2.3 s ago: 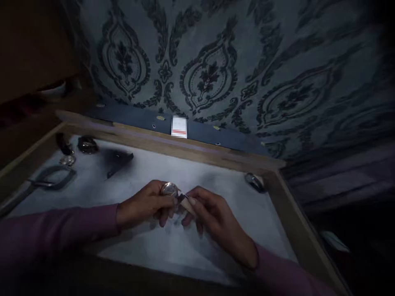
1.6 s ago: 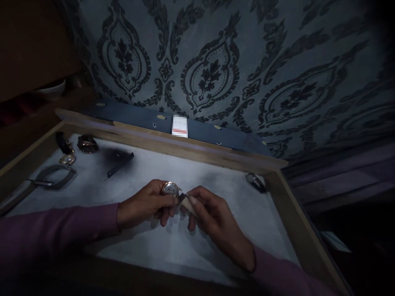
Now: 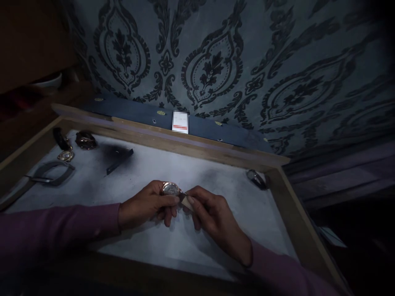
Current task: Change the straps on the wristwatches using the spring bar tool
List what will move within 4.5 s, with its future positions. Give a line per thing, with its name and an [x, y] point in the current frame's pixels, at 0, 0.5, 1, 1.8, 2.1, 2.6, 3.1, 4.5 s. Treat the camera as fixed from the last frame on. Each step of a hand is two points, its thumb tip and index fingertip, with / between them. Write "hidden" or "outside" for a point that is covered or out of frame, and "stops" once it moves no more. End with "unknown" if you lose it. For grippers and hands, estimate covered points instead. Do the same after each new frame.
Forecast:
brown leather strap with tan lining: [187, 202] [187, 203] [188, 202] [189, 195] [189, 194] [189, 191] [190, 191] [189, 194]
left hand: [185, 197]/[177, 211] [186, 197]/[176, 210] [185, 195]/[176, 208] [185, 195]/[178, 208] [185, 186]/[180, 200] [185, 187]/[180, 196] [184, 190]/[179, 191] [180, 202]/[180, 195]
right hand: [188, 196]/[184, 206] [186, 196]/[184, 209] [188, 193]/[186, 201] [183, 193]/[184, 197] [186, 192]/[182, 193] [188, 190]/[184, 189] [189, 188]/[186, 188] [189, 191]/[182, 192]

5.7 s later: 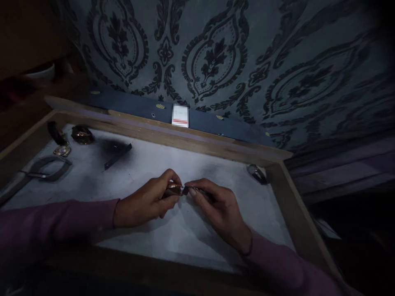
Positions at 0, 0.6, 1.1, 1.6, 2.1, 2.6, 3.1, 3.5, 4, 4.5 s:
brown leather strap with tan lining: [189, 190] [190, 191] [190, 192] [188, 194] [188, 195] [189, 197] [188, 199] [188, 200] [188, 201] [189, 203]
left hand: [180, 198]/[180, 192] [182, 199]/[184, 200] [188, 195]/[182, 199] [184, 196]/[178, 197] [183, 197]/[177, 199] [183, 197]/[177, 200] [182, 201]/[176, 202] [181, 201]/[177, 203] [183, 203]/[177, 205] [190, 205]/[178, 206]
right hand: [190, 189]/[181, 189] [190, 190]/[181, 190] [187, 192]/[179, 193] [188, 190]/[181, 184] [189, 190]/[185, 196] [189, 189]/[187, 201] [189, 192]/[185, 203] [188, 194]/[185, 205] [189, 195]/[186, 205] [188, 197]/[187, 208]

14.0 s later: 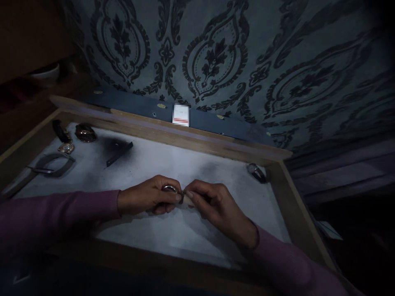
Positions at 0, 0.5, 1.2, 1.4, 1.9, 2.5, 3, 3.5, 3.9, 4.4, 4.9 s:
left hand: [187, 198]/[177, 202] [186, 202]/[176, 204] [182, 204]/[176, 201] [181, 202]/[176, 201] [185, 199]/[176, 198] [184, 198]/[177, 197] [184, 199]/[176, 198] [184, 198]/[177, 197] [184, 199]/[177, 198] [186, 200]/[177, 201] [185, 203]/[177, 203]

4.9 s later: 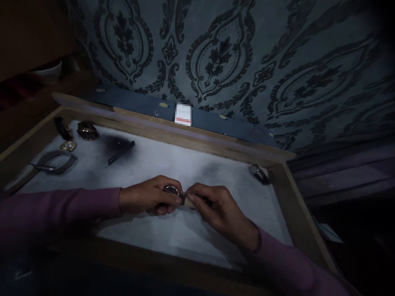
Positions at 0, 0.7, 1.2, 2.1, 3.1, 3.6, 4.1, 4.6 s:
brown leather strap with tan lining: [189, 201] [188, 199] [188, 197] [187, 196] [188, 192] stops
left hand: [186, 202]/[179, 202] [186, 198]/[177, 197] [185, 200]/[177, 199] [185, 198]/[175, 197] [181, 196]/[178, 195] [179, 199]/[177, 196] stops
right hand: [189, 195]/[186, 206] [187, 192]/[185, 201] [189, 191]/[185, 199] [187, 191]/[185, 197] [187, 188]/[181, 191] [187, 189]/[179, 189] stops

